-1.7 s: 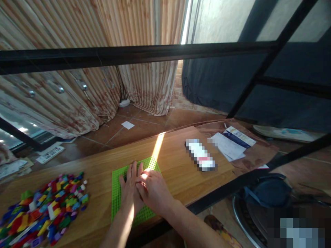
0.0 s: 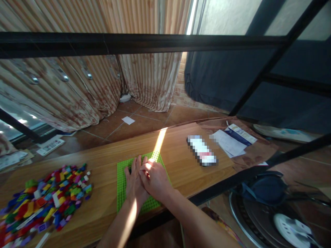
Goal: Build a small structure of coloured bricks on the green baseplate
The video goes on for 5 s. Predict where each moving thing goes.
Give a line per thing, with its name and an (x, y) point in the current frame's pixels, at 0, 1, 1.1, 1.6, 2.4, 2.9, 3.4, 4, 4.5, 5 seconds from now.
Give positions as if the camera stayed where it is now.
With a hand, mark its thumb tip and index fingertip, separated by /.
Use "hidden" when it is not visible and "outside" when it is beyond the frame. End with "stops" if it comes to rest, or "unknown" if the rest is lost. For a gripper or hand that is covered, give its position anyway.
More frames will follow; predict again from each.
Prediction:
right hand: (141, 172)/(140, 174) (142, 171)/(141, 173) (142, 171)/(141, 173) (142, 171)/(141, 173) (142, 170)/(141, 173) (142, 170)/(141, 173) (146, 170)/(144, 171) (150, 170)/(147, 169) (150, 169)/(148, 169) (150, 168)/(149, 172)

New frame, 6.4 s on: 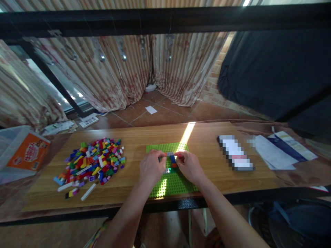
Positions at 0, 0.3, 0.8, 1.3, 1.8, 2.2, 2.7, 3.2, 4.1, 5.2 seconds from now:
red brick: hidden hidden hidden hidden hidden hidden hidden hidden (142, 160) (158, 150)
yellow brick: hidden hidden hidden hidden hidden hidden hidden hidden (146, 159) (171, 149)
left hand: (163, 158)/(164, 157) (169, 159)/(169, 163) (169, 159)/(170, 163) (170, 158)/(170, 163) (169, 158)/(169, 163) (169, 159)/(170, 163) (133, 154)/(136, 153) (77, 172)/(83, 158) (149, 164)/(150, 157) (160, 151)/(160, 145)
right hand: (179, 160)/(174, 156) (178, 159)/(174, 156) (176, 158)/(172, 155) (176, 158)/(172, 155) (176, 159)/(171, 157) (177, 158)/(174, 157) (158, 170)/(159, 153) (160, 169)/(161, 153) (143, 162)/(144, 156) (175, 150)/(171, 146)

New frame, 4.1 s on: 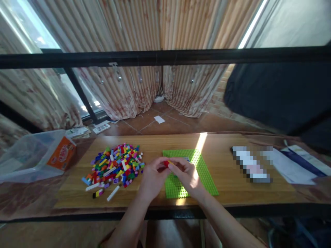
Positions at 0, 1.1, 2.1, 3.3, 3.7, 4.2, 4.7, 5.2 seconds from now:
red brick: (166, 164) (181, 155) (169, 158) (180, 161) (180, 162) (179, 163) hidden hidden
yellow brick: (170, 163) (192, 155) stops
left hand: (173, 168)/(172, 162) (181, 157)/(180, 151) (169, 162)/(172, 154) (180, 165)/(182, 161) (179, 166)/(180, 165) (180, 166)/(179, 164) (183, 163)/(178, 162) (176, 159)/(175, 155)
right hand: (169, 166)/(167, 161) (196, 157)/(191, 153) (192, 158)/(191, 155) stops

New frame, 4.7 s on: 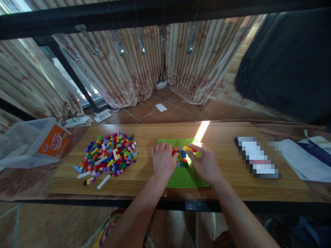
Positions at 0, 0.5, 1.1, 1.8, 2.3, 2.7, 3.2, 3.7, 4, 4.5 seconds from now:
yellow brick: (187, 149) (187, 149) (187, 150) (188, 154) (187, 149) (184, 150) (179, 154) stops
left hand: (178, 154)/(172, 153) (170, 150)/(170, 145) (173, 150)/(170, 146) (175, 151)/(172, 148) (167, 147)/(170, 145) (166, 151)/(168, 149) (170, 154)/(172, 151) (171, 155)/(173, 152) (171, 156)/(172, 152) (175, 159)/(179, 154)
right hand: (188, 150)/(187, 148) (188, 150)/(187, 148) (188, 151)/(187, 149) (185, 152)/(185, 151) (188, 151)/(188, 149) (186, 151)/(186, 152) (177, 156)/(180, 154) (181, 156)/(180, 153) stops

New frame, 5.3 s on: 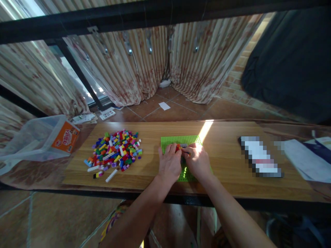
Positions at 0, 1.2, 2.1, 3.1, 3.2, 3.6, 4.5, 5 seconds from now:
white brick: hidden hidden (130, 163) (185, 149) (185, 149) (184, 150) (184, 152) hidden
left hand: (178, 157)/(183, 155) (144, 146)/(146, 148) (132, 166)/(131, 173) (174, 147)/(175, 143) (172, 147)/(173, 143) (175, 150)/(175, 146) (177, 153)/(180, 148) (180, 158)/(184, 150)
right hand: (185, 152)/(181, 153) (192, 149)/(192, 149) (190, 148)/(186, 147) (188, 152)/(186, 150) stops

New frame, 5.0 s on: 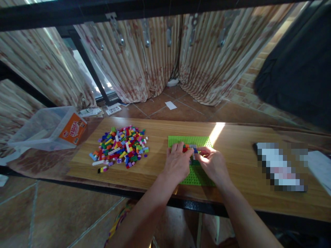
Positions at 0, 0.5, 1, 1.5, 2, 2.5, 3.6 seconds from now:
left hand: (189, 159)/(193, 151) (189, 160)/(194, 152) (190, 158)/(192, 155) (183, 152)/(187, 141) (175, 147)/(175, 138) (183, 152)/(181, 142) (159, 148)/(159, 141)
right hand: (196, 154)/(195, 151) (195, 155)/(195, 152) (196, 155)/(195, 152) (201, 152)/(199, 148) (210, 149)/(205, 144) (199, 154)/(194, 150) (232, 149)/(226, 148)

